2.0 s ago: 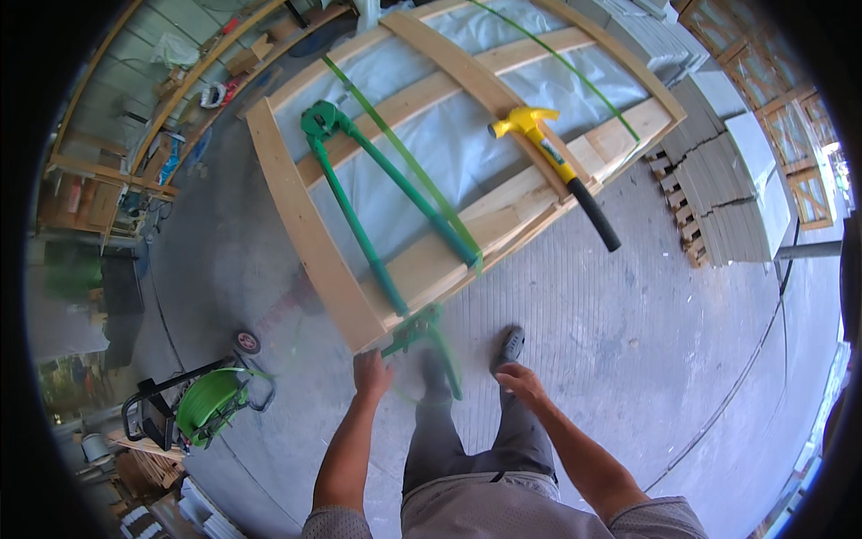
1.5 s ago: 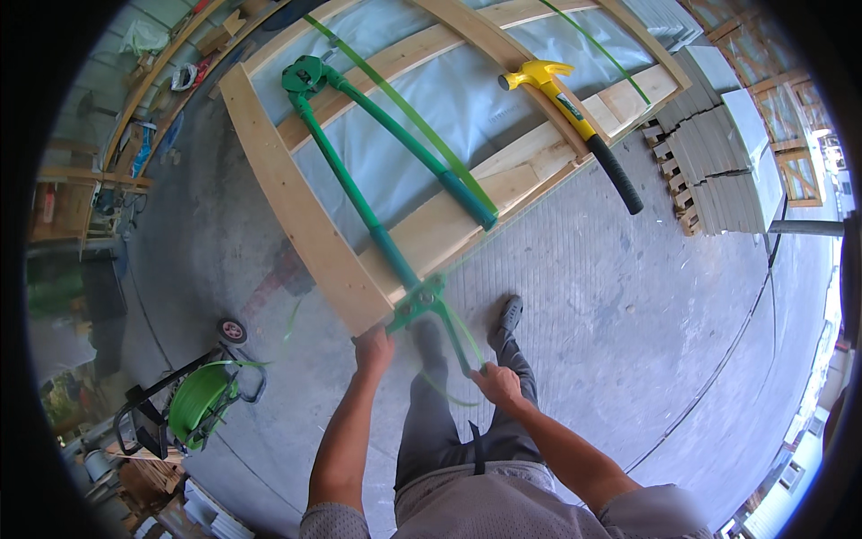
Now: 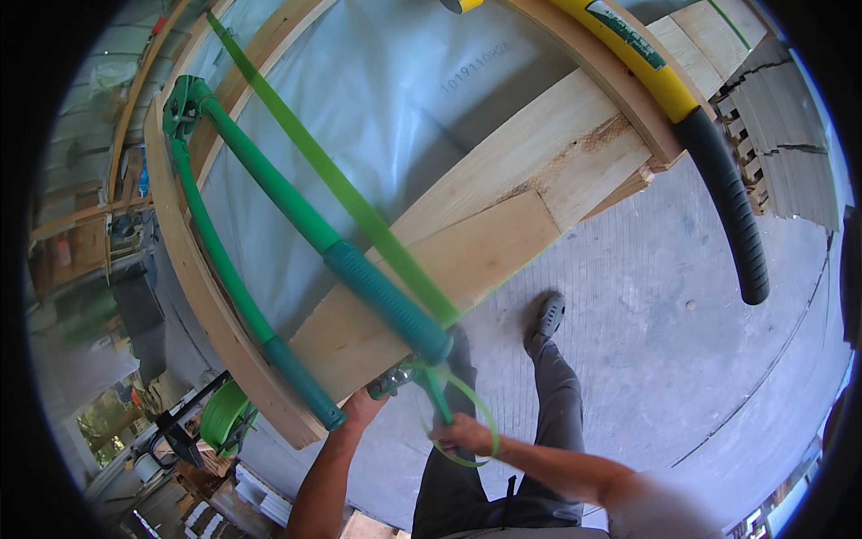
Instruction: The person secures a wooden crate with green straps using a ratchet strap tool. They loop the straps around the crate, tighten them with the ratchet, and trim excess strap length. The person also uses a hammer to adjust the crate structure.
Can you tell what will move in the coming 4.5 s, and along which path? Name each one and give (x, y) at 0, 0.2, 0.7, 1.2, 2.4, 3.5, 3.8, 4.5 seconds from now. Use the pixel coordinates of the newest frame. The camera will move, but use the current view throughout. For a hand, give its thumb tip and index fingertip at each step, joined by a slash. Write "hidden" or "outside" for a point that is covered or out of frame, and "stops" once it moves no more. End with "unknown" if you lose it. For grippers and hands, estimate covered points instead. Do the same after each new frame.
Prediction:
green ratchet strap tensioner: (404, 375) (390, 382) (396, 381) (404, 370) (401, 372) (406, 373) (407, 365) (388, 388)
green plastic strap length: (490, 424) (490, 424) (490, 424) (513, 454) (539, 382) (503, 427) (496, 411) (521, 391)
left hand: (389, 382)/(382, 369) (388, 388)/(380, 375) (389, 386)/(379, 373) (394, 381)/(384, 376) (393, 381)/(380, 380) (401, 371)/(386, 365) (405, 367)/(389, 352) (361, 392)/(351, 387)
right hand: (430, 434)/(440, 442) (382, 428)/(393, 439) (452, 441)/(464, 448) (442, 336)/(439, 338) (394, 414)/(404, 427) (445, 327)/(451, 331) (461, 310)/(461, 315) (464, 306)/(471, 302)

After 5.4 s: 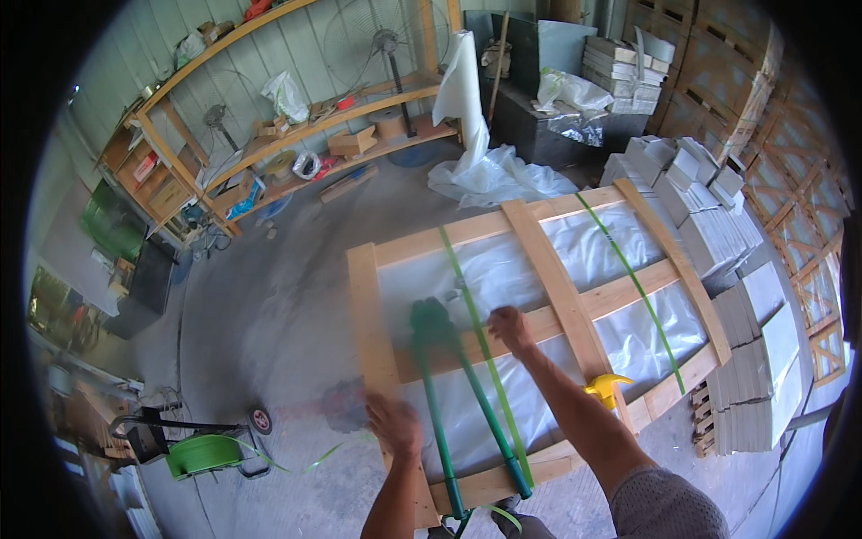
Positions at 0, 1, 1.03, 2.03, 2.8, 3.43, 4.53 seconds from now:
green plastic strap length: (509, 517) (509, 517) (509, 517) (509, 517) (513, 516) (510, 514) outside
small metal strap seal: hidden (450, 285) (449, 284) (519, 460) outside outside (503, 491)
left hand: (405, 406)/(376, 395) (411, 410)/(377, 395) (411, 410)/(377, 395) (404, 404)/(374, 392) outside (498, 537)/(496, 533) (481, 496)/(482, 493)
right hand: (491, 319)/(489, 320) (459, 295)/(454, 291) (458, 296)/(453, 291) (526, 455)/(515, 452) outside (510, 534)/(503, 534) (506, 486)/(505, 489)

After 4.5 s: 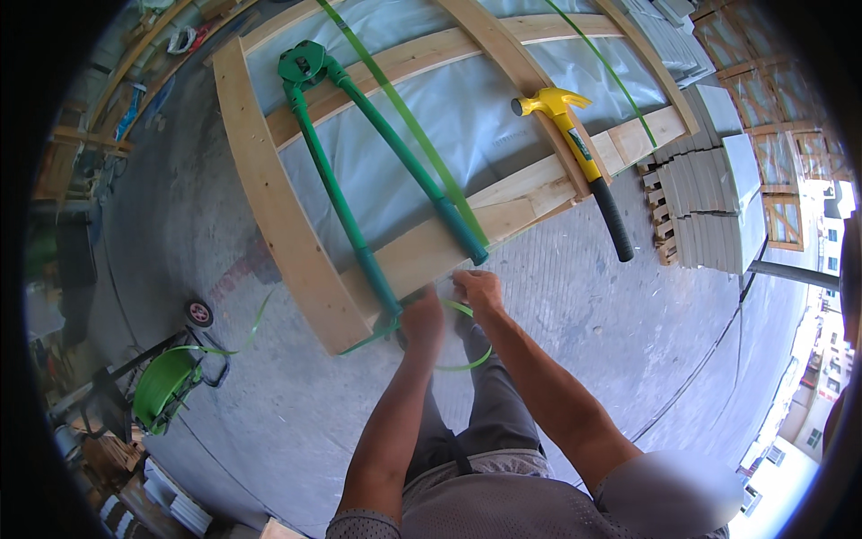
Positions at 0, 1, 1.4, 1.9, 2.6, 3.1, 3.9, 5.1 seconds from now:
long-handled green strap crimper: (339, 124) (339, 124) (339, 124) (337, 110) (386, 160) (449, 297) (495, 422) (564, 284)
green plastic strap length: (477, 360) (454, 374) stops
left hand: (428, 295)/(429, 291) (439, 332)/(436, 311) (339, 271)/(303, 257) (349, 268)/(309, 254) (343, 263)/(327, 256) (404, 387)/(395, 388) (415, 462)/(414, 470) (527, 324)/(520, 327)
right hand: (455, 273)/(455, 279) (488, 300)/(491, 297) (488, 286)/(483, 280) (375, 141)/(384, 129) (464, 225)/(478, 231) (553, 400)/(567, 403) (570, 435)/(585, 444) (627, 320)/(641, 328)

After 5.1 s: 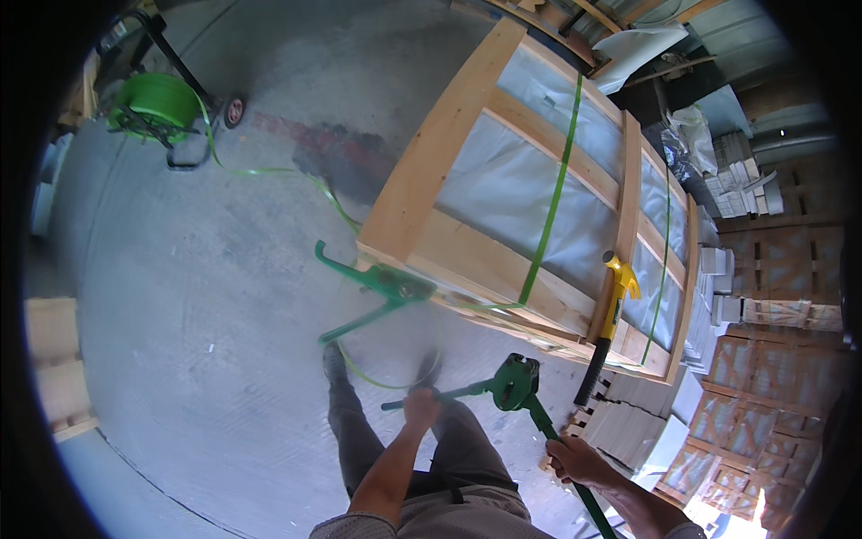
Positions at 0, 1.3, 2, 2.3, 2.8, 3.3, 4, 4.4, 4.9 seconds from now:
long-handled green strap crimper: (515, 389) (455, 334) (459, 336) (449, 331) (433, 324) (442, 330) (438, 345) (434, 340) (442, 334)
left hand: (437, 400)/(429, 398) (401, 384)/(395, 384) (414, 383)/(407, 389) (413, 382)/(407, 388) (410, 385)/(404, 390) (401, 405)/(396, 411) (379, 416)/(373, 421) (381, 439)/(378, 440) (386, 415)/(379, 419)
right hand: (549, 445)/(555, 458) (477, 368)/(480, 385) (467, 367)/(470, 384) (487, 459)/(503, 465) (471, 495)/(484, 506) (435, 524)/(438, 533) (401, 496)/(408, 500) (363, 461)/(372, 467) (424, 513)/(427, 507)

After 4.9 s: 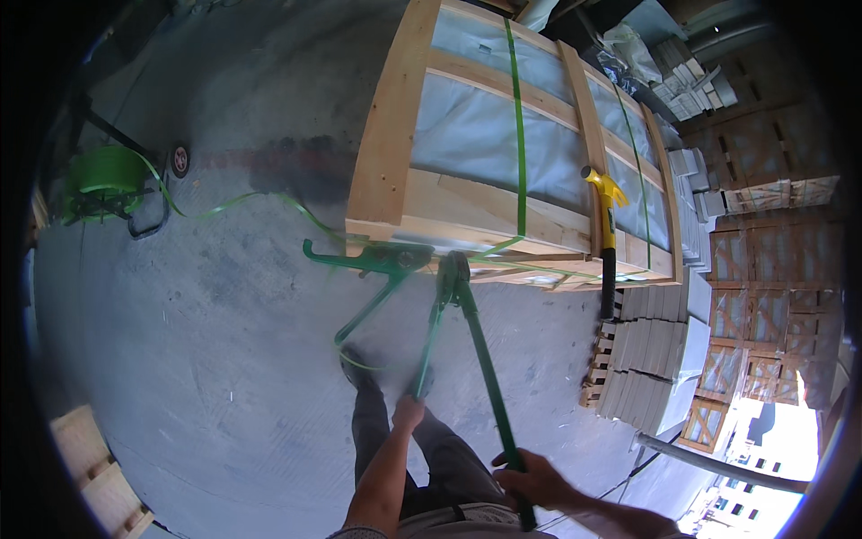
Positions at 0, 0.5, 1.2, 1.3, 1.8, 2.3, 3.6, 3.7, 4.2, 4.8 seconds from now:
long-handled green strap crimper: (453, 294) (462, 282) (515, 343) (518, 341) (562, 217) (532, 125) (531, 142) stops
left hand: (422, 397)/(416, 404) (426, 388)/(421, 391) (455, 434)/(448, 443) (459, 434)/(451, 445) (549, 371)/(537, 376) (428, 162)/(408, 145) (421, 132)/(418, 122) (425, 135)/(423, 127) (430, 125)/(427, 124) (434, 118)/(422, 119)
right hand: (498, 474)/(498, 468) (655, 307)/(663, 305) (648, 444)/(655, 441) (640, 465)/(648, 461) (570, 410)/(572, 410) (554, 258)/(555, 266) (334, 295)/(330, 297) (330, 277)/(326, 273) (341, 265)/(334, 245) (343, 255)/(326, 246)

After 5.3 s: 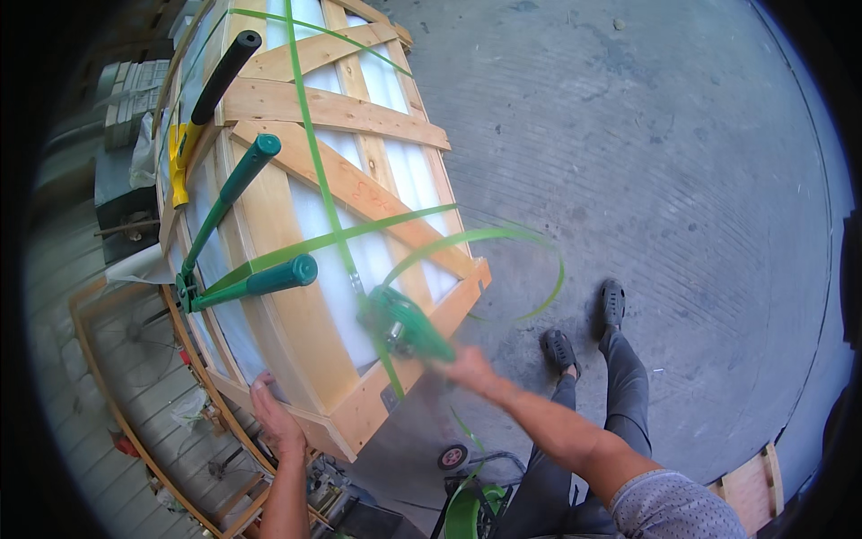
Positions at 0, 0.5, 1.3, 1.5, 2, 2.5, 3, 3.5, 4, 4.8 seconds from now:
green ratchet strap tensioner: (400, 325) (546, 322) (560, 424) (534, 433) (492, 445) (502, 424) (541, 397) (515, 385) (517, 396) (297, 365)
green plastic strap length: (552, 245) (592, 178) (785, 465) hidden hidden (735, 473) outside (686, 510) outside (690, 531)
left hand: (260, 384)/(273, 379) (268, 378)/(276, 374) (392, 414)/(397, 414) (537, 489)/(544, 490) (534, 500)/(531, 491) (527, 490)/(521, 476) (515, 474)/(506, 461) (519, 468)/(510, 461) (525, 474)/(517, 476) (303, 390)/(323, 382)
right hand: (428, 359)/(439, 344) (553, 363)/(563, 380) (577, 518)/(594, 506) outside/(572, 524) outside/(548, 538) (587, 510)/(599, 485) outside/(590, 522) (530, 498)/(535, 488) outside/(527, 535) outside/(669, 538)

